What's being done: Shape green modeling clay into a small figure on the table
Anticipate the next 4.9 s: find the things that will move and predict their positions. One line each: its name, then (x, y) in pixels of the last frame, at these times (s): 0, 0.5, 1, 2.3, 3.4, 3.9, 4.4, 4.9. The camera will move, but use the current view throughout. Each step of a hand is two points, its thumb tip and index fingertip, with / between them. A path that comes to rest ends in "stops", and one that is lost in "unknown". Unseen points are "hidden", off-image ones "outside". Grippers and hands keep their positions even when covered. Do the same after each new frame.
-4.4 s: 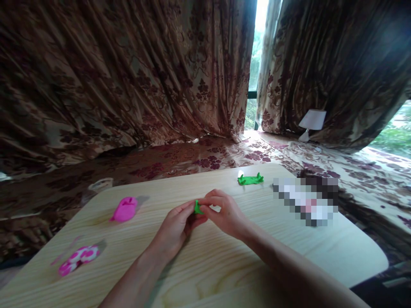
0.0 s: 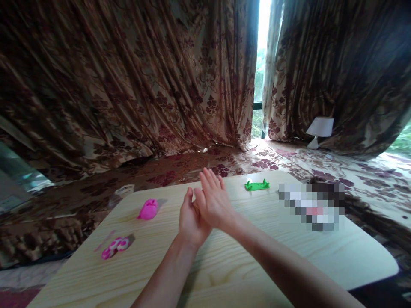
green modeling clay piece: hidden hidden (214, 205) (220, 241) (218, 238) stops
left hand: (194, 187)/(208, 176) (197, 188)/(210, 178) (198, 198)/(214, 195) (216, 256)/(221, 239) (206, 260)/(215, 239) (206, 260)/(214, 248) (204, 261)/(211, 243) (207, 246)/(210, 234)
right hand: (191, 200)/(195, 181) (188, 209)/(188, 189) (212, 183)/(210, 177) (234, 256)/(220, 242) (242, 249)/(222, 233) (242, 248)/(223, 238) (241, 242)/(221, 232) (239, 241)/(225, 236)

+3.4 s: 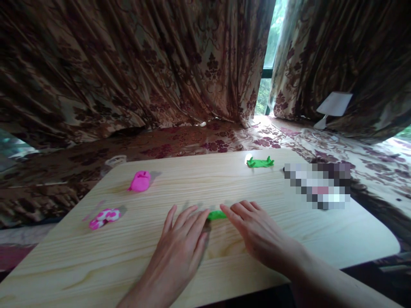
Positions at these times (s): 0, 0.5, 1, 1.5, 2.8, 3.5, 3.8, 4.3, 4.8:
green modeling clay piece: (217, 215) (216, 218) (215, 217) (214, 216) (219, 173) (221, 178) stops
left hand: (203, 236)/(213, 215) (203, 236)/(212, 224) (200, 236)/(208, 219) (204, 223)/(208, 210) (218, 171)/(219, 170) (217, 172)/(218, 170) (218, 173)/(219, 171) (218, 172)/(219, 170) (215, 170)/(216, 170)
right hand: (242, 226)/(221, 210) (243, 225)/(222, 214) (241, 219)/(220, 208) (240, 218)/(224, 212) (223, 167)/(216, 173) (224, 167)/(218, 169) (225, 166)/(220, 167) (224, 167)/(219, 170) (224, 168)/(219, 170)

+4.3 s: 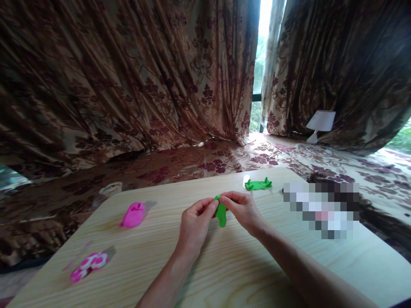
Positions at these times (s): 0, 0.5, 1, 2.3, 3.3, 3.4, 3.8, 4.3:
green modeling clay piece: (221, 211) (218, 212) (219, 203) (214, 198) (214, 196) (214, 197) (217, 206) (223, 207)
left hand: (216, 204)/(217, 199) (213, 201)/(214, 200) (220, 206)/(220, 203) (217, 206)/(219, 205) (217, 208)/(218, 211) (216, 207)/(217, 206) (220, 209)/(222, 213) (217, 206)/(220, 210)
right hand: (222, 198)/(217, 200) (222, 199)/(217, 201) (224, 196)/(221, 198) (221, 203)/(219, 209) (221, 206)/(218, 202) (221, 206)/(218, 203) (222, 201)/(218, 205) (224, 198)/(219, 201)

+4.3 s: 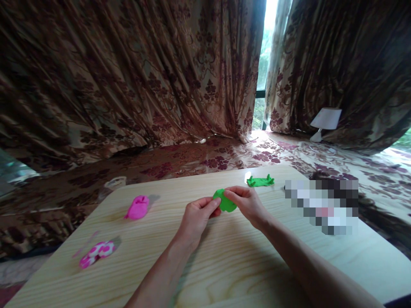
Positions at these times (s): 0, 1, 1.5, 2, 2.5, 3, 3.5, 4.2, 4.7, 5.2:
green modeling clay piece: (225, 201) (227, 208) (220, 199) (222, 199) (220, 203) (217, 201) (215, 201) (217, 196) (218, 205) (217, 214)
left hand: (220, 200)/(222, 204) (221, 201)/(224, 200) (219, 201)/(221, 200) (219, 202)/(221, 202) (219, 201)/(221, 199) (216, 198)/(218, 196) (212, 197)/(214, 195) (210, 195)/(213, 196) (218, 201)/(220, 202) (220, 202)/(225, 200)
right hand: (226, 193)/(221, 195) (225, 193)/(220, 197) (224, 194)/(222, 199) (226, 193)/(221, 197) (223, 197)/(219, 200) (223, 200)/(220, 207) (224, 197)/(223, 204) (229, 193)/(232, 204) (227, 196)/(231, 209) (225, 198)/(218, 194)

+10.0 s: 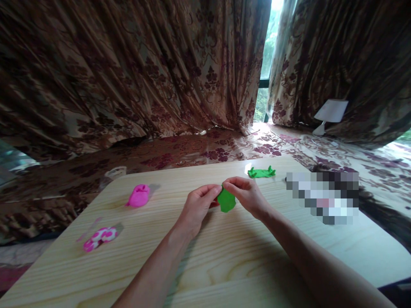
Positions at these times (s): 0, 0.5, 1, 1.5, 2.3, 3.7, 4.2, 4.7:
green modeling clay piece: (226, 198) (220, 191) (220, 188) (216, 190) (214, 192) (219, 193) (216, 197) (219, 198)
right hand: (226, 185)/(223, 188) (228, 181)/(224, 189) (226, 185)/(221, 186) (227, 182)/(222, 190) (226, 184)/(226, 193) (229, 181)/(229, 193) (226, 189)/(225, 197) (227, 184)/(225, 190)

